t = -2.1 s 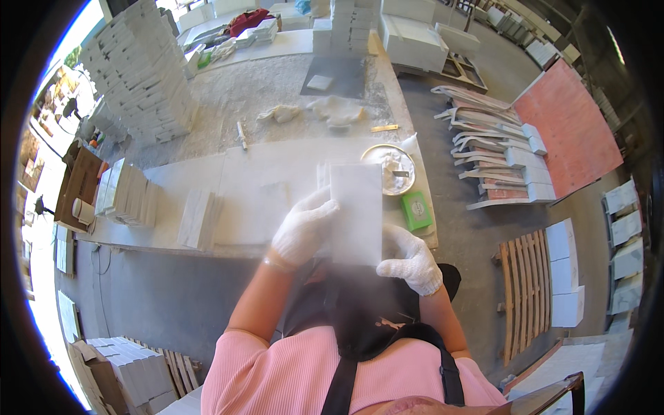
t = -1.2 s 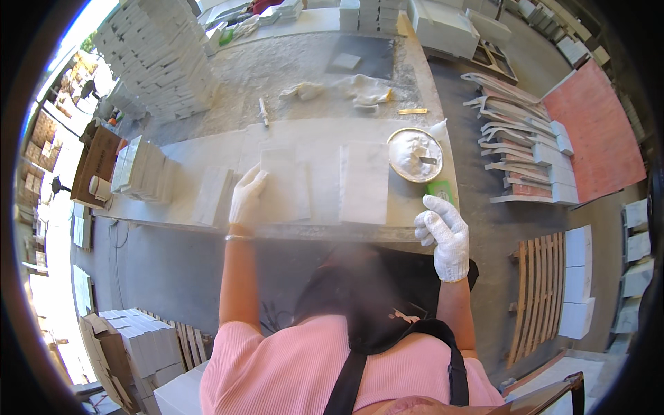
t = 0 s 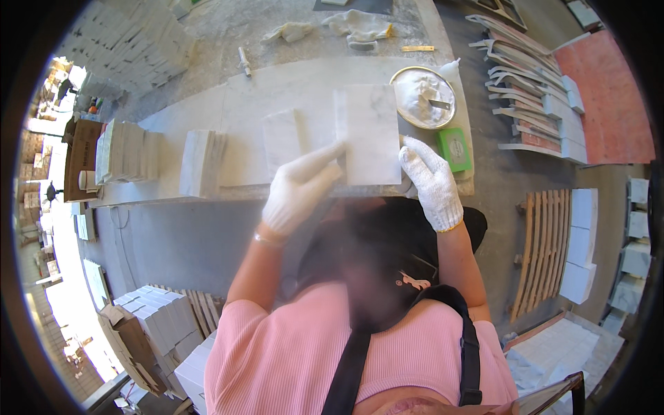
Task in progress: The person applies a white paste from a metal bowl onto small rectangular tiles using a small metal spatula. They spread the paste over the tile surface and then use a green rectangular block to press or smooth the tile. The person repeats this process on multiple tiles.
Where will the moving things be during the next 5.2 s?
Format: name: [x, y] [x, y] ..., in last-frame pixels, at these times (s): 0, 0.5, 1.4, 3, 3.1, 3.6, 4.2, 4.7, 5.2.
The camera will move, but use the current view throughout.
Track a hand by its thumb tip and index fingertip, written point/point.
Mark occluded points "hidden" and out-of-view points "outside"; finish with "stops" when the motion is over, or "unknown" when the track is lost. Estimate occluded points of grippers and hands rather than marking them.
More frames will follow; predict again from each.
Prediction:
white marble tile with gray veins: [372, 135] [372, 134] [455, 187] [447, 157] [451, 153] [445, 152] [444, 136] [442, 133] [440, 131]
small metal spatula: [440, 105] [440, 105] [440, 105] [440, 105] [440, 105] [436, 102] [444, 90] [451, 92] [454, 94]
left hand: [333, 171]/[337, 146] [333, 168]/[337, 145] [440, 217]/[434, 170] [440, 163]/[437, 145] [440, 161]/[437, 144] [436, 164]/[430, 145] [434, 148]/[427, 130] stops
right hand: [400, 153]/[399, 143] [393, 176]/[407, 140] [447, 224]/[455, 190] [467, 147]/[468, 136] [474, 141]/[476, 132] [433, 116]/[437, 107] [457, 94]/[452, 89] [464, 97]/[459, 94] [468, 100]/[463, 96]

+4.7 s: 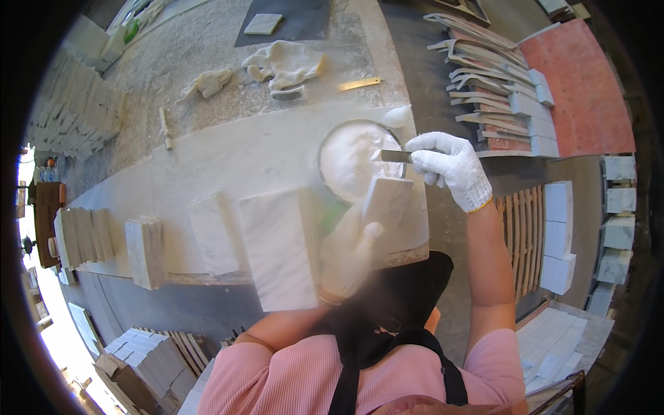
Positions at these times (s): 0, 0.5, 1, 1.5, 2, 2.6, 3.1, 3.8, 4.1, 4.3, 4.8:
white marble tile with gray veins: [385, 211] [384, 206] [383, 207] [383, 207] [382, 205] [383, 207] [381, 208] [386, 199] [387, 197] stops
small metal spatula: [397, 157] [399, 167] [397, 164] [383, 161] [396, 164] [394, 158] [391, 159] [402, 161] stops
small white squeeze bottle: [396, 116] [396, 116] [396, 116] [396, 116] [396, 116] [396, 116] [396, 116] [402, 110] [445, 116] [453, 145] [434, 175]
left hand: [376, 224]/[367, 200] [375, 224]/[368, 198] [374, 224]/[366, 196] [375, 222]/[365, 200] [374, 223]/[367, 199] [373, 222]/[365, 198] [373, 223]/[364, 200] [380, 215]/[370, 198] stops
right hand: [416, 155]/[409, 148] [419, 165]/[413, 157] [423, 167]/[416, 156] [394, 160]/[390, 154] [417, 164]/[411, 155] [420, 165]/[416, 152] [405, 162]/[403, 148] [400, 120]/[399, 104] [437, 123]/[435, 108] [444, 155]/[446, 128] [435, 191]/[432, 167]

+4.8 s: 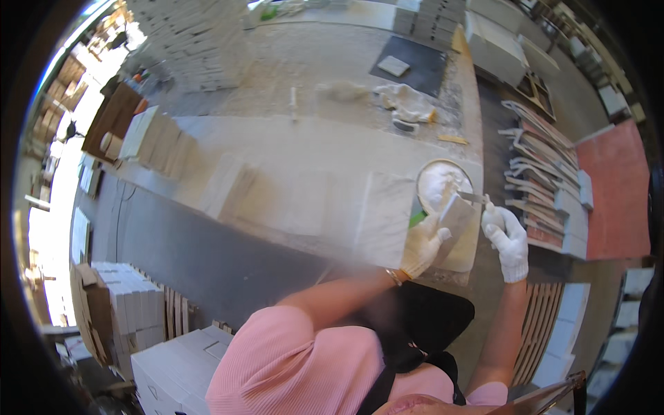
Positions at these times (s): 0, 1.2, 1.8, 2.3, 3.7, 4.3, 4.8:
white marble tile with gray veins: [452, 221] [449, 225] [449, 226] [449, 226] [447, 238] stops
small white squeeze bottle: [492, 214] [484, 212] [484, 213] [484, 211] [477, 173] stops
right hand: [489, 226]/[490, 212] [478, 221]/[476, 209] [477, 221]/[475, 209] [479, 219]/[478, 207] [473, 198]/[471, 193] [478, 198]/[476, 191] [481, 202]/[479, 193]

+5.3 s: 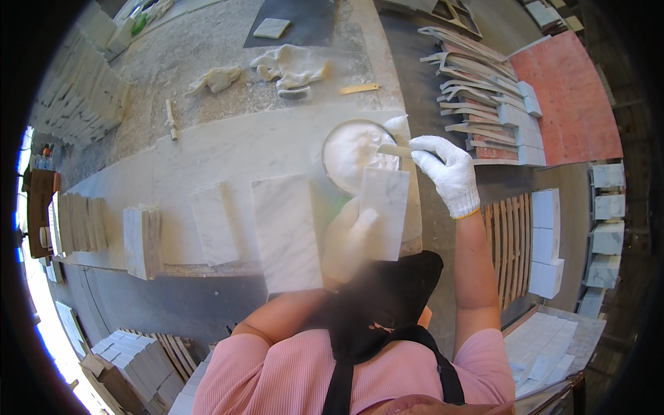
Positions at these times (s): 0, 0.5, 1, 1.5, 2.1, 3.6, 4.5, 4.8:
white marble tile with gray veins: [384, 213] [398, 230] [346, 283] [305, 237] [311, 250] [312, 249] [307, 249] [298, 242]
small metal spatula: [395, 150] [423, 162] [428, 204] [408, 240] [338, 244] [325, 282] [358, 271] [371, 240]
left hand: [373, 212]/[375, 197] [382, 221]/[388, 213] [340, 288]/[335, 249] [301, 224]/[317, 209] [310, 232]/[314, 190] [306, 230]/[312, 188] [294, 242]/[300, 224] [286, 237]/[299, 218]
right hand: [417, 155]/[414, 143] [440, 174]/[441, 158] [445, 214]/[444, 205] [424, 246]/[423, 237] [368, 249]/[361, 234] [360, 284]/[352, 268] [369, 279]/[371, 269] [403, 253]/[403, 238]

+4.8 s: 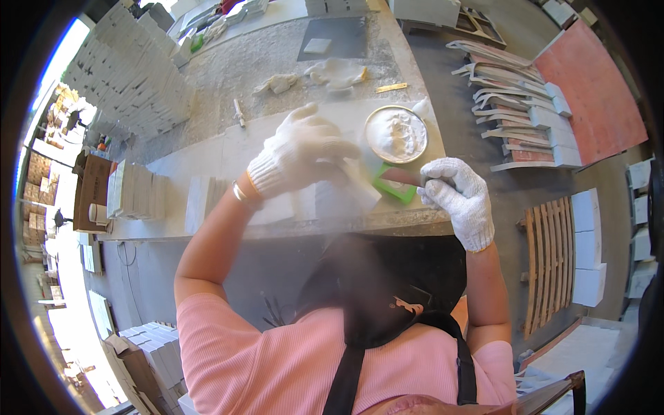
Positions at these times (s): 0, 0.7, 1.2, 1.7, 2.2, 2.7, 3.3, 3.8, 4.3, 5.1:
small metal spatula: [402, 176] [346, 169] [348, 186] [343, 185] [361, 190] [374, 179] [365, 184] [362, 184] [364, 178] [381, 177]
right hand: [428, 186]/[426, 172] [378, 172]/[365, 159] [379, 184]/[367, 169] [374, 188]/[363, 173] [395, 200]/[380, 180] [400, 204]/[395, 178] [397, 196]/[383, 175] [392, 200]/[382, 181] [391, 198]/[385, 175] [393, 204]/[392, 181]

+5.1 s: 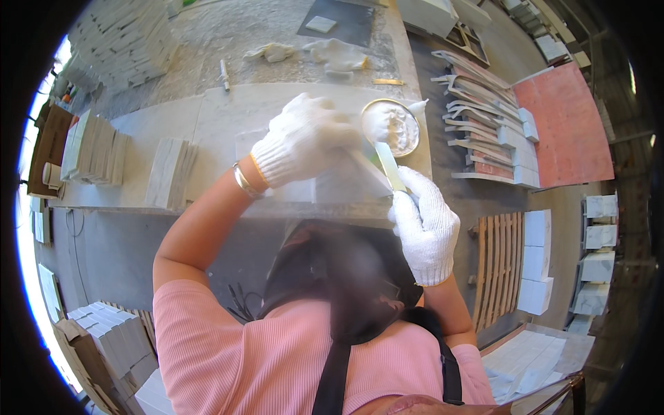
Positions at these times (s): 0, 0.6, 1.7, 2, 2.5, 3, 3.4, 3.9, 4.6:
white marble tile with gray veins: [355, 168] [354, 169] [346, 187] [345, 184] [350, 174] [368, 103] [364, 101] [378, 99] [346, 174]
small metal spatula: [390, 168] [393, 170] [383, 186] [373, 184] [420, 160] [400, 148] [407, 133] [414, 132] [378, 173]
left hand: [335, 158]/[347, 147] [333, 157]/[347, 147] [339, 219]/[347, 169] [343, 219]/[343, 155] [333, 205]/[345, 151] [353, 119]/[364, 89] [351, 114]/[362, 90] [367, 106]/[386, 90] [327, 203]/[344, 153]
right hand: [398, 197]/[401, 174] [400, 198]/[405, 176] [399, 207]/[395, 189] [391, 202]/[388, 182] [431, 179]/[430, 165] [404, 146]/[404, 150] [418, 138]/[411, 131] [422, 147]/[425, 132] [398, 184]/[390, 163]

